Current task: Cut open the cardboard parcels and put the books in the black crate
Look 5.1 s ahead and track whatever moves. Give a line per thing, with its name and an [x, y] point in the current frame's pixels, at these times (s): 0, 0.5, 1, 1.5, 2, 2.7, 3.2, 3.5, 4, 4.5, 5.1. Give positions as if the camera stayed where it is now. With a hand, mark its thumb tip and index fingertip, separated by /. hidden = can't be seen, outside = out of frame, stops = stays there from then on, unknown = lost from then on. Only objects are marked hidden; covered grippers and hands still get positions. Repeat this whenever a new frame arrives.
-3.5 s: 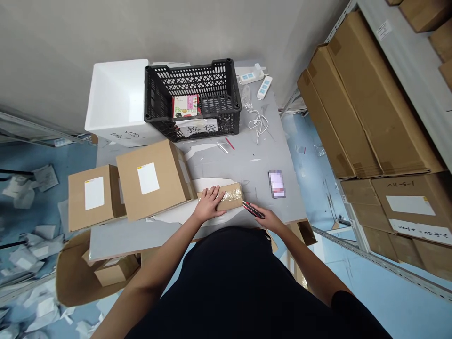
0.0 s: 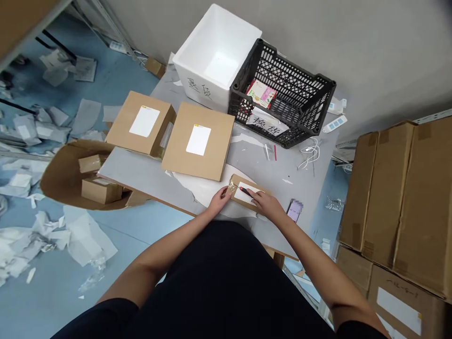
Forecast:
red and black utility knife: [249, 193] [246, 193] [247, 194] [247, 194] [252, 197] [281, 213] [292, 224] [286, 220] [281, 219] [281, 223] [280, 232]
left hand: [231, 193]/[231, 186] [230, 195]/[229, 187] [231, 193]/[230, 187] [230, 193]/[229, 187] [230, 193]/[229, 187] [230, 193]/[229, 187] [226, 190]/[225, 184] [235, 193]/[230, 179] [242, 209]/[256, 192] stops
right hand: [253, 201]/[247, 190] [251, 201]/[243, 191] [255, 200]/[242, 191] [257, 201]/[244, 192] [264, 205]/[250, 195] [296, 223]/[279, 210] [298, 234]/[292, 221] [284, 226]/[285, 216] [280, 225]/[278, 215] [279, 227]/[277, 216] [277, 235]/[274, 224]

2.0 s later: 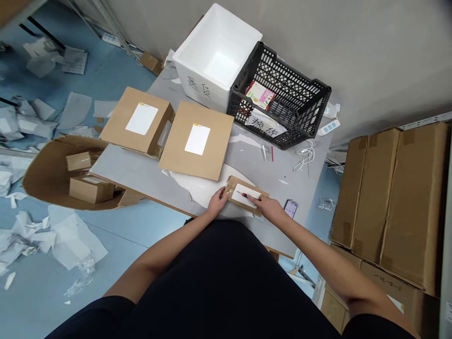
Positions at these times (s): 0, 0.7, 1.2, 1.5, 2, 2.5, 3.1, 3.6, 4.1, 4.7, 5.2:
red and black utility knife: [250, 197] [279, 213] [291, 225] [287, 222] [288, 223] [289, 226] [290, 236] [292, 232] [297, 197] [298, 220] [300, 220]
left hand: [228, 193]/[227, 187] [228, 193]/[227, 187] [224, 190]/[223, 184] [233, 193]/[228, 179] [239, 209]/[254, 192] [241, 209]/[253, 193] [240, 209]/[253, 192] [247, 207]/[253, 186] [242, 204]/[238, 189] [241, 198]/[243, 177] [234, 211]/[250, 193]
right hand: [261, 205]/[248, 196] [292, 223]/[276, 210] [293, 233]/[288, 221] [281, 225]/[281, 216] [277, 225]/[274, 215] [276, 226]/[274, 216] [274, 235]/[271, 224] [276, 226]/[269, 221] [273, 189]/[268, 188] [276, 214]/[271, 213] [277, 213]/[274, 208]

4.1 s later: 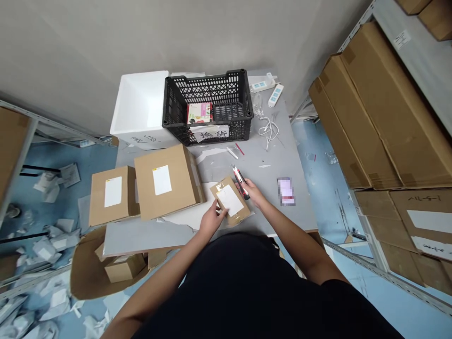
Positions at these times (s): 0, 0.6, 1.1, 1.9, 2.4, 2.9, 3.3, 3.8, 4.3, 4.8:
red and black utility knife: [240, 182] [259, 199] [262, 198] [266, 210] [268, 222] [274, 208] [266, 195] [241, 212] stops
left hand: [226, 210]/[218, 199] [224, 205]/[216, 187] [225, 220]/[230, 196] [230, 220]/[232, 198] [231, 219]/[232, 198] [232, 218]/[231, 196] [222, 219]/[226, 211] [221, 218]/[226, 210] [219, 218]/[226, 210] [221, 215]/[226, 208]
right hand: [241, 181]/[240, 182] [259, 201]/[258, 202] [260, 199]/[260, 196] [264, 217]/[261, 206] [265, 225]/[261, 214] [270, 219]/[274, 209] [266, 201]/[268, 195] [232, 207]/[226, 195] [230, 200]/[224, 193] [231, 193]/[227, 194]

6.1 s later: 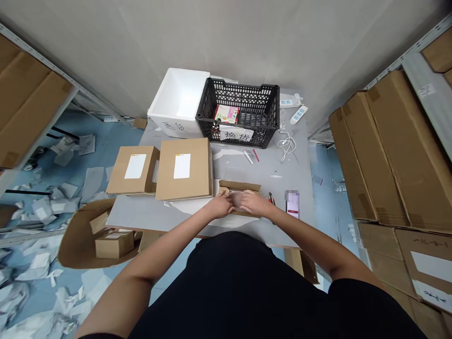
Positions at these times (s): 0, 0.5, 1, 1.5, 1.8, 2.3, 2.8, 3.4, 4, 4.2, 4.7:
peach book with a tree picture: [237, 200] [237, 200] [237, 200] [236, 201] [240, 200] [240, 200] [239, 200] [241, 199] [247, 196] [247, 197] [247, 209]
white foam wrapping sheet: [237, 200] [237, 200] [234, 199] [234, 200] [239, 199] [240, 199] [240, 199] [242, 197] [248, 211] [250, 214] [253, 238]
left hand: [234, 209]/[233, 209] [222, 204]/[223, 200] [221, 207]/[227, 200] [228, 203]/[228, 204] [234, 196]/[235, 194] [233, 198]/[231, 190] [237, 198]/[236, 193] [231, 197]/[236, 194] [234, 198]/[233, 192] [236, 204]/[230, 187] [253, 226]/[250, 206]
right hand: [241, 207]/[242, 207] [256, 206]/[254, 206] [245, 197]/[244, 191] [242, 198]/[240, 196] [245, 202]/[243, 199] [246, 203]/[244, 201] [245, 205]/[244, 200] [249, 200]/[249, 196] [261, 211]/[254, 202] [261, 209]/[256, 201] [255, 223]/[251, 215]

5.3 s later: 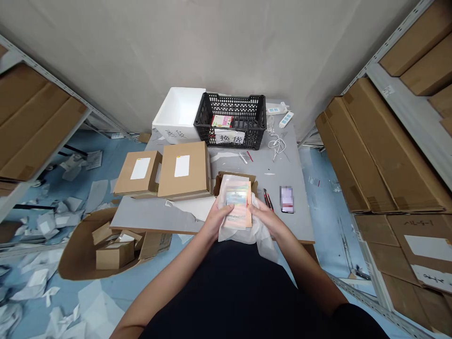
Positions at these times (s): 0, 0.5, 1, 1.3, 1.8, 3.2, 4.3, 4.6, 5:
peach book with a tree picture: [237, 203] [244, 207] [239, 208] [232, 208] [228, 199] [252, 211] [240, 191] stops
white foam wrapping sheet: [242, 215] [243, 228] [250, 220] [242, 209] [245, 224] [293, 324] hidden hidden hidden
left hand: [234, 204]/[232, 193] [237, 213]/[245, 198] [230, 215]/[234, 198] [219, 205]/[223, 205] [210, 199]/[215, 192] [253, 211]/[255, 203] [222, 183]/[224, 176] [227, 186]/[227, 177] [235, 198]/[234, 184]
right hand: [249, 203]/[243, 197] [241, 214]/[241, 212] [245, 198]/[241, 196] [255, 194]/[248, 195] [270, 209]/[263, 215] [321, 253]/[318, 243] [243, 185]/[242, 181] [237, 186]/[231, 185] [238, 185]/[232, 182]

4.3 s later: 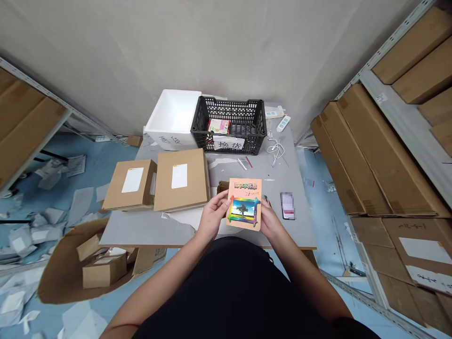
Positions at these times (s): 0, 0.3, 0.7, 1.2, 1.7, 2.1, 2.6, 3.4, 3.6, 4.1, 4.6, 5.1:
small cardboard parcel: [225, 188] [225, 188] [225, 188] [225, 188] [225, 188] [225, 188] [225, 188] [225, 188] [225, 188] [225, 177] [232, 189] [239, 203]
peach book with a tree picture: [244, 203] [244, 207] [244, 206] [236, 206] [239, 207] [237, 198] [230, 187] [214, 123] [214, 127] stops
left hand: [230, 203]/[229, 192] [234, 204]/[233, 192] [243, 216]/[240, 198] [227, 201]/[229, 194] [236, 202]/[232, 191] [226, 197]/[230, 195] [215, 183]/[218, 180] [201, 166]/[205, 168] [204, 172]/[206, 173] [218, 194]/[217, 185] [218, 194]/[218, 188] [218, 199]/[220, 193]
right hand: [252, 203]/[249, 197] [245, 202]/[237, 201] [245, 201]/[238, 198] [248, 200]/[243, 196] [236, 202]/[230, 203] [244, 193]/[242, 192] [236, 182]/[233, 179] [217, 113]/[218, 112] [222, 119]/[222, 117] [254, 169]/[254, 167] unknown

